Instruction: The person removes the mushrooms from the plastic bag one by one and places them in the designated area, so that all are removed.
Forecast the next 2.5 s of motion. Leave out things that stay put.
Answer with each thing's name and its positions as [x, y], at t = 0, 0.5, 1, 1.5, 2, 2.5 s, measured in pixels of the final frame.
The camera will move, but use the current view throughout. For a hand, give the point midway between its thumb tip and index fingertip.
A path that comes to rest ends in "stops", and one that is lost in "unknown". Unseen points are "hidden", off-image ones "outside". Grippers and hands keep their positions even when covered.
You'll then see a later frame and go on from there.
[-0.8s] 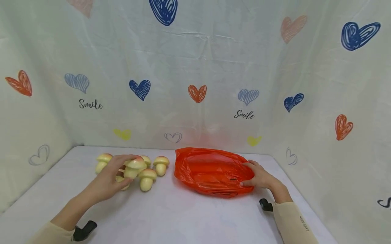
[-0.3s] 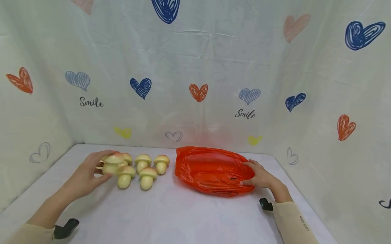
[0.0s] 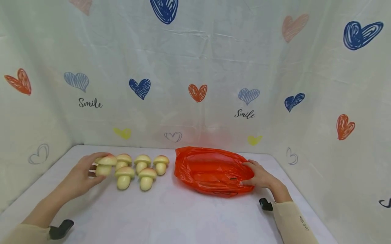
cream toy mushroom: [105, 165] [102, 171] [104, 174] [104, 176] stops
left hand: [102, 167] [99, 173] [101, 177] stops

